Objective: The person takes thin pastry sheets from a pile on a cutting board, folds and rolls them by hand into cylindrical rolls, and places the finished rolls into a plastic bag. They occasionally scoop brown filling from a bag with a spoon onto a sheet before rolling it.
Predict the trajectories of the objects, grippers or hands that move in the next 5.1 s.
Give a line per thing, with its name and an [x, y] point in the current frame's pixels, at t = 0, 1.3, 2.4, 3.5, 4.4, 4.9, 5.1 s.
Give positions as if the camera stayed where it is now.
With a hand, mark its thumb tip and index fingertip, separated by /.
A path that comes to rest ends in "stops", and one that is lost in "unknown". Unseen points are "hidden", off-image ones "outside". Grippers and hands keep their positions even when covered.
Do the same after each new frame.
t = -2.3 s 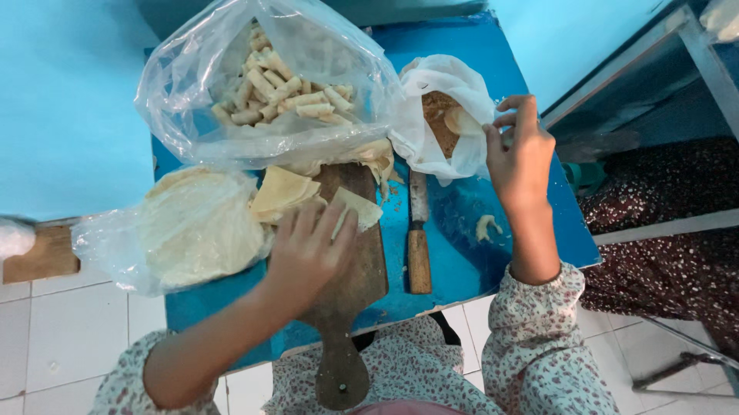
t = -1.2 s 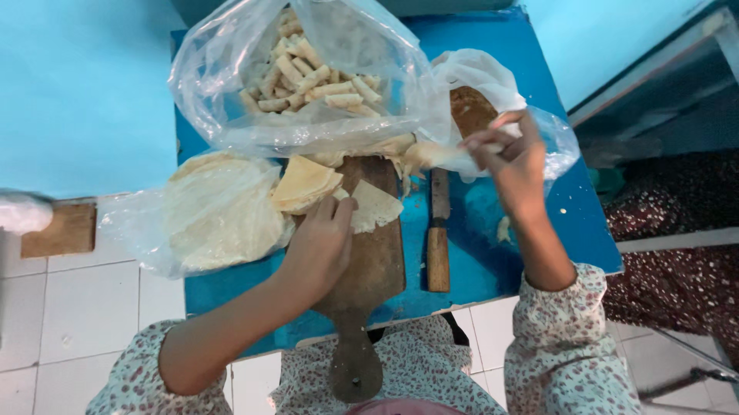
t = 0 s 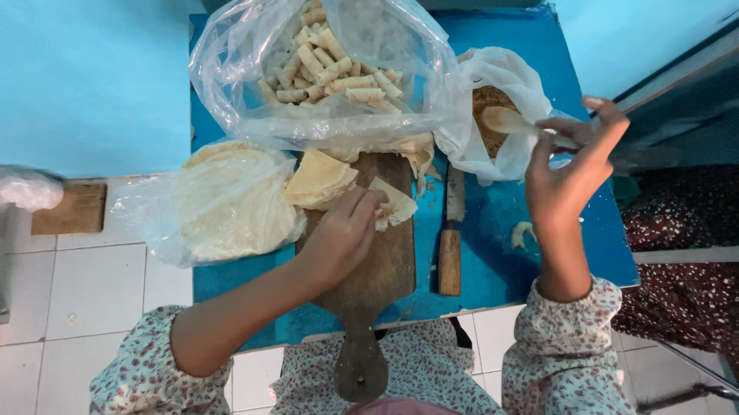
pale plastic spoon: [520, 124] [498, 138] stops
pastry sheet with filling: [391, 204] [377, 197] [378, 191] [376, 187] [383, 187] [373, 181] [360, 181]
left hand: [373, 218]/[383, 198] [373, 227]/[373, 217] [366, 218]/[374, 203] [363, 216]/[373, 192] [365, 214]/[370, 196] [355, 202]/[363, 171] [338, 189]/[346, 155]
right hand: [543, 129]/[587, 102] [392, 227]/[401, 195] [393, 208]/[392, 167] [393, 205]/[390, 180] [395, 207]/[393, 189] [393, 211]/[381, 181] [381, 197]/[370, 159]

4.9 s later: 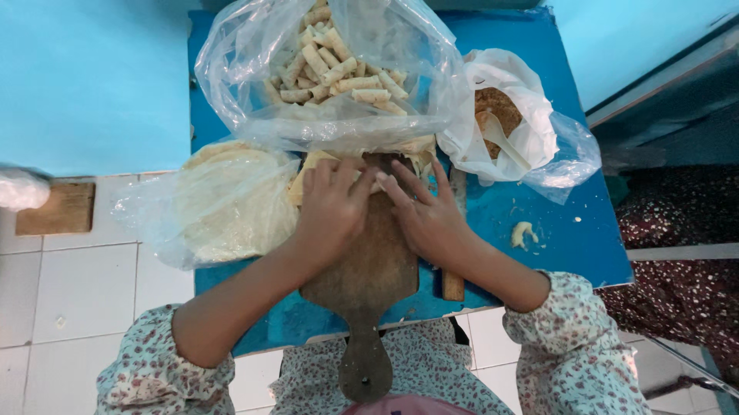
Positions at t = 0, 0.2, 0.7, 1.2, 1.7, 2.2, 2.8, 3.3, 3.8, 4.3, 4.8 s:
pastry sheet with filling: [380, 182] [367, 183] [392, 223] hidden hidden hidden hidden hidden hidden hidden hidden
small stack of pastry sheets: hidden hidden hidden hidden [341, 179] [381, 217] [389, 237] [380, 240] [388, 241] [391, 240] [386, 245]
thin triangular pastry sheet: hidden hidden hidden hidden hidden hidden hidden hidden hidden [410, 174] [376, 189]
left hand: [362, 204]/[371, 172] [346, 190]/[355, 157] [367, 229]/[388, 207] [334, 97]/[356, 41] [327, 201]/[325, 181] [358, 219]/[356, 203] [365, 246]/[359, 233] [362, 246]/[363, 225] [377, 254]/[372, 216] [379, 252]/[372, 211] [374, 247]/[367, 224]
right hand: [399, 212]/[388, 182] [386, 198]/[377, 160] [400, 213]/[422, 143] [416, 211]/[439, 141] [405, 216]/[414, 159] [409, 244]/[435, 170] [416, 250]/[399, 236] [387, 256]/[384, 225] [395, 242]/[391, 208] [431, 173]/[444, 165] [392, 211]/[394, 197]

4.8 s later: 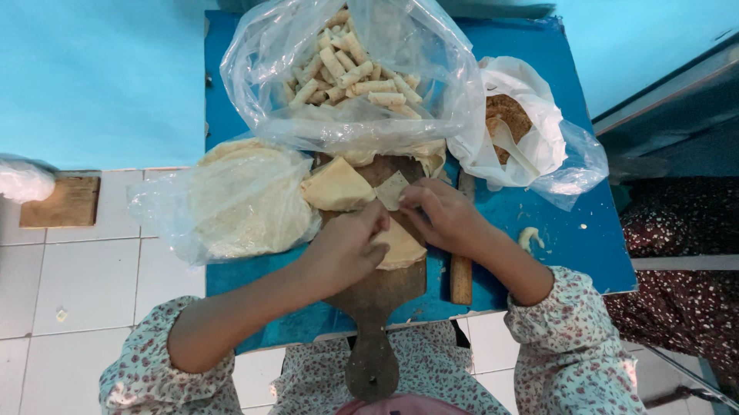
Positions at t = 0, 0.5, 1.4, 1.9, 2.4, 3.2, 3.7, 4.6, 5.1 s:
small stack of pastry sheets: [398, 246] [392, 233] [361, 208] [354, 200] [389, 214] [388, 214] [388, 216] [393, 217] [382, 213]
thin triangular pastry sheet: hidden hidden [461, 175] [402, 207] [401, 197] stops
left hand: [386, 247]/[380, 224] [385, 245]/[385, 205] [355, 215]/[353, 179] [348, 209]/[343, 172] [393, 231]/[387, 188] [393, 227]/[388, 188] [391, 218]/[383, 179] [391, 227]/[388, 190] [381, 211]/[374, 182]
right hand: [404, 213]/[407, 198] [395, 247]/[412, 211] [477, 174]/[509, 162] [404, 235]/[409, 198] [405, 230]/[429, 202] [413, 228]/[432, 190] [416, 217]/[433, 182] [409, 226]/[431, 184] [427, 205]/[442, 172]

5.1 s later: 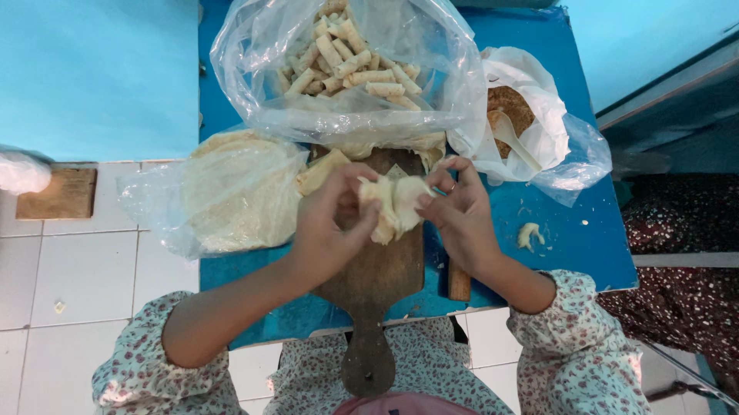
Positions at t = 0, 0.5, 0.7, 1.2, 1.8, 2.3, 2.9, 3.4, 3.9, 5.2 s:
small stack of pastry sheets: [379, 207] [347, 187] [345, 186] [393, 217] [375, 194] [357, 183] [393, 206] [352, 178] [396, 213] [354, 190]
thin triangular pastry sheet: [411, 199] [433, 184] [379, 217] stops
thin triangular pastry sheet: hidden hidden hidden hidden [444, 188] [387, 234] [396, 241] [396, 241] hidden hidden
thin triangular pastry sheet: hidden hidden hidden hidden hidden hidden hidden [444, 199] [395, 251] [395, 251]
left hand: [378, 206]/[370, 176] [333, 182]/[314, 155] [334, 182]/[313, 153] [395, 225]/[390, 190] [354, 185]/[344, 156] [341, 179]/[338, 148] [389, 216]/[382, 182] [344, 176]/[328, 146] [386, 216]/[383, 183] [336, 194]/[332, 177]
right hand: [426, 199]/[441, 166] [436, 197]/[456, 176] [403, 245]/[394, 212] [398, 239]/[420, 202] [461, 199]/[495, 174] [405, 252]/[399, 231] [414, 218]/[444, 188] [443, 211]/[463, 200] [405, 248]/[436, 205] [417, 233]/[422, 214]

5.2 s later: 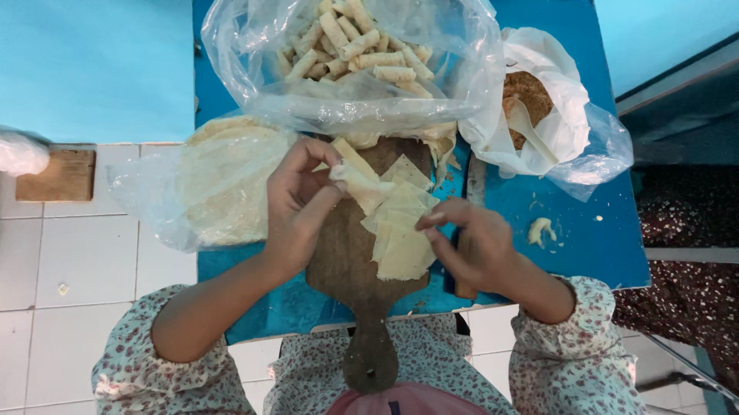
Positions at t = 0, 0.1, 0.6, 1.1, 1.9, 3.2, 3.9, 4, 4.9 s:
small stack of pastry sheets: [359, 184] [379, 201] [410, 255] [405, 257] [405, 257] [402, 252] [407, 250] [407, 250] [425, 306]
thick pile of triangular pastry sheets: [350, 158] [350, 158] [350, 158] [343, 206] hidden [333, 165] stops
left hand: [340, 190]/[336, 171] [355, 203]/[351, 187] [400, 253]/[396, 207] [330, 175]/[338, 146] [361, 193]/[359, 166] [378, 237]/[376, 223] [391, 249]/[398, 213] [387, 252]/[408, 206] [409, 316]/[449, 282]
right hand: [426, 231]/[432, 212] [433, 228]/[445, 195] [428, 249]/[439, 198] [433, 195]/[437, 172] [420, 189]/[420, 165] [417, 171]/[423, 139] [411, 187]/[410, 148] [412, 186]/[410, 148] [405, 177]/[407, 145]

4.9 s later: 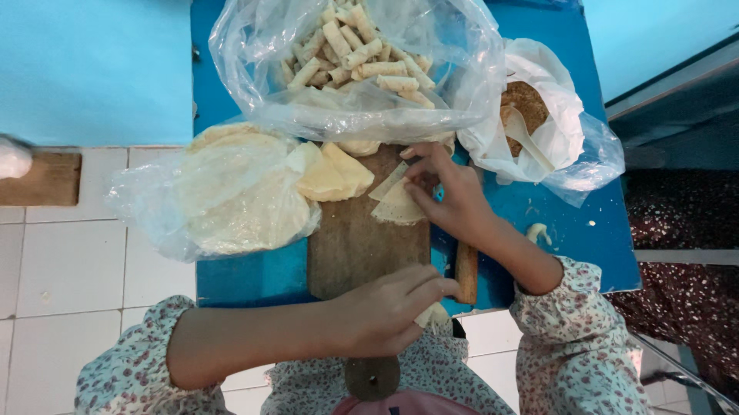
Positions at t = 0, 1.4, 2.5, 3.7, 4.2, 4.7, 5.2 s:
small stack of pastry sheets: [431, 315] [361, 273] [324, 246] [349, 263] [335, 246] [335, 246] [359, 271]
thin triangular pastry sheet: hidden hidden [428, 245] [406, 228] stops
left hand: [415, 325]/[455, 291] [354, 259]/[366, 221] [403, 253]/[409, 207] [342, 233]/[336, 230] [408, 254]/[411, 226] [398, 251]/[409, 210] [312, 242]/[334, 226]
right hand: [409, 186]/[411, 154] [410, 264]/[410, 216] [433, 233]/[436, 181] [418, 211]/[434, 176] [421, 246]/[425, 207] [422, 247]/[431, 208] [421, 234]/[434, 201]

